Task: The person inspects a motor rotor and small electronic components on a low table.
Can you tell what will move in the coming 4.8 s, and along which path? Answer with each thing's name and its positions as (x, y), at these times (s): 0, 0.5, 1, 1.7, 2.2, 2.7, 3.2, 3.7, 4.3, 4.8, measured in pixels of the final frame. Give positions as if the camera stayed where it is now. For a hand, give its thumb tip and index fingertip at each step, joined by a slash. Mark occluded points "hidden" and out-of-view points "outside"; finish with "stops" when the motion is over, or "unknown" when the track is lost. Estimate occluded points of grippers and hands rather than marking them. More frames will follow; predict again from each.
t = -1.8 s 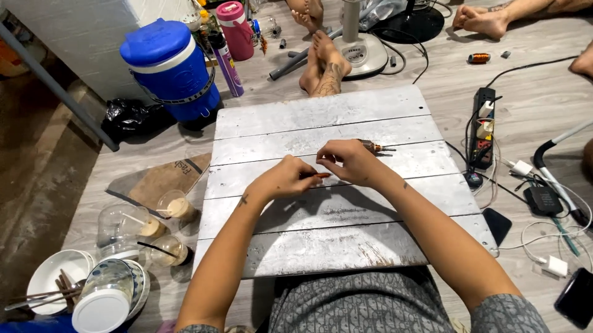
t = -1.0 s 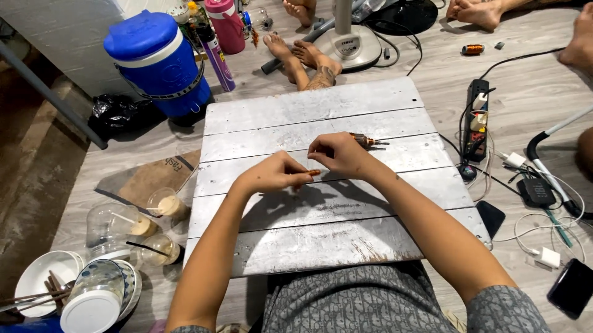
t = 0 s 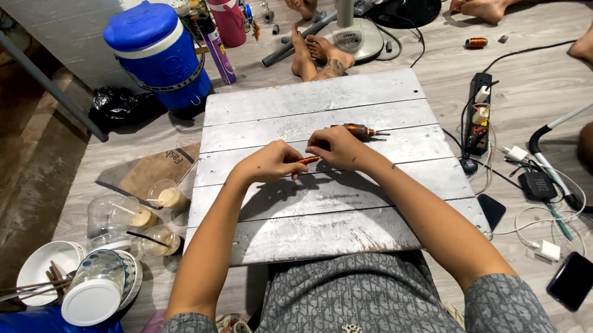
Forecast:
slim metal rod wound with copper wire: (304, 162) (295, 147) (291, 140) (294, 151) (281, 124) (268, 137) (273, 144) (273, 145) (279, 147) (281, 148)
left hand: (306, 170)/(303, 173) (300, 153)/(299, 147) (297, 145)/(295, 142) (298, 156)/(294, 156) (289, 127)/(290, 132) (275, 113)/(281, 126) (285, 122)/(284, 136) (283, 118)/(287, 130) (289, 119)/(292, 132) (291, 120)/(293, 132)
right hand: (308, 152)/(310, 148) (308, 151)/(308, 143) (306, 149)/(308, 145) (309, 160)/(312, 155) (322, 127)/(308, 119) (312, 134)/(308, 129) (310, 140)/(305, 133) (297, 163)/(313, 150) (299, 151)/(307, 147) (294, 149)/(296, 138)

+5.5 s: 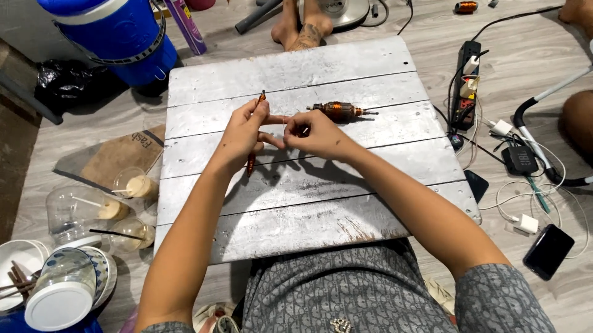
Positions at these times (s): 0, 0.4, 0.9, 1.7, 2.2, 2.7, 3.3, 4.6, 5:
left hand: (264, 99)/(272, 114) (252, 96)/(261, 110) (258, 99)/(263, 115) (251, 92)/(262, 108) (256, 95)/(265, 109) (256, 95)/(264, 110) (268, 103)/(275, 121) stops
right hand: (286, 139)/(290, 143) (297, 145)/(297, 148) (291, 137)/(292, 151) (314, 102)/(302, 111) (316, 105)/(318, 102) (315, 109)/(314, 109) (313, 117)/(303, 113) (317, 121)/(302, 132) (317, 120)/(292, 120)

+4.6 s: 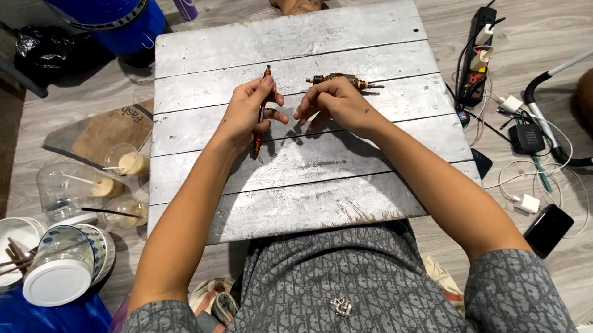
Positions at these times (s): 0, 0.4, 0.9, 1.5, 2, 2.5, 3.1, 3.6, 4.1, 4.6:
left hand: (268, 75)/(275, 95) (269, 77)/(275, 96) (267, 77)/(276, 95) (265, 74)/(273, 94) (262, 70)/(271, 91) (262, 70)/(269, 89) (269, 72)/(277, 91) (262, 68)/(272, 86) (276, 79)/(279, 98) (260, 67)/(268, 85)
right hand: (320, 97)/(304, 110) (321, 96)/(293, 96) (316, 103)/(290, 98) (306, 100)/(299, 102) (307, 100)/(301, 98) (308, 94)/(298, 95) (310, 117)/(307, 133) (318, 88)/(328, 106) (327, 72)/(335, 92) (332, 62)/(330, 78)

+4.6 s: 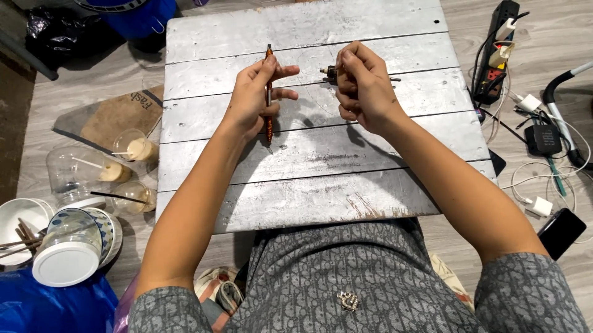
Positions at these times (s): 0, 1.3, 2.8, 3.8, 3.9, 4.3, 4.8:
slim metal rod wound with copper wire: (269, 95) (272, 96) (252, 95) (175, 61) (167, 59) (151, 56) (130, 46)
left hand: (270, 54)/(278, 74) (272, 55)/(278, 76) (260, 52)/(267, 75) (177, 31)/(191, 53) (166, 28)/(182, 53) (147, 25)/(165, 54) (131, 23)/(147, 48)
right hand: (345, 51)/(343, 68) (311, 103)/(312, 94) (324, 80)/(323, 83) (410, 17)/(397, 24) (410, 20)/(401, 25) (403, 24)/(392, 26) (399, 19)/(387, 23)

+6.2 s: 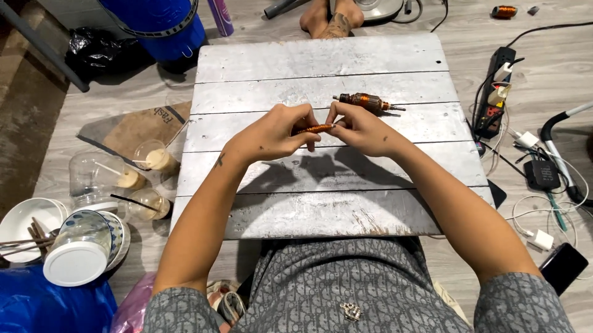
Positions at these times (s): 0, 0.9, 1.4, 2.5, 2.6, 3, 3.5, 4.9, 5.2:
slim metal rod wound with copper wire: (311, 130) (310, 107) (306, 138) (299, 89) (298, 87) (313, 130) (303, 101) (311, 137) (306, 109)
left hand: (318, 138)/(310, 132) (314, 111)/(307, 113) (311, 145)/(307, 151) (302, 88)/(297, 108) (299, 87)/(295, 107) (308, 133)/(314, 142) (300, 111)/(300, 117) (314, 145)/(304, 145) (309, 111)/(300, 119)
right hand: (327, 130)/(334, 130) (322, 125)/(329, 124) (320, 137)/(324, 132) (324, 122)/(318, 121) (326, 120)/(322, 123) (326, 119)/(322, 116) (322, 126)/(329, 123) (322, 137)/(323, 132) (321, 131)/(323, 125)

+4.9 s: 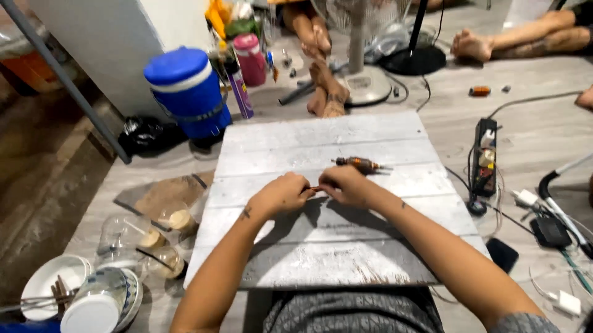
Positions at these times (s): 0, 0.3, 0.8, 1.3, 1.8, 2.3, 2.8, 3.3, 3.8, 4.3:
slim metal rod wound with copper wire: (312, 189) (307, 165) (315, 198) (303, 158) (294, 150) (301, 156) (275, 145) (302, 159) (303, 160) (306, 163)
left hand: (315, 195)/(307, 196) (309, 166)/(302, 173) (322, 203)/(313, 202) (312, 161)/(305, 167) (304, 152)/(299, 158) (313, 161)/(305, 166) (289, 144)/(286, 151) (315, 160)/(307, 166) (316, 163)/(307, 166) (317, 167)/(309, 166)
right hand: (321, 188)/(322, 184) (320, 183)/(322, 178) (325, 184)/(322, 177) (327, 178)/(313, 167) (326, 169)/(322, 164) (325, 181)/(309, 170) (340, 173)/(339, 151) (337, 157)/(346, 117) (364, 140)/(357, 130) (368, 141)/(355, 129)

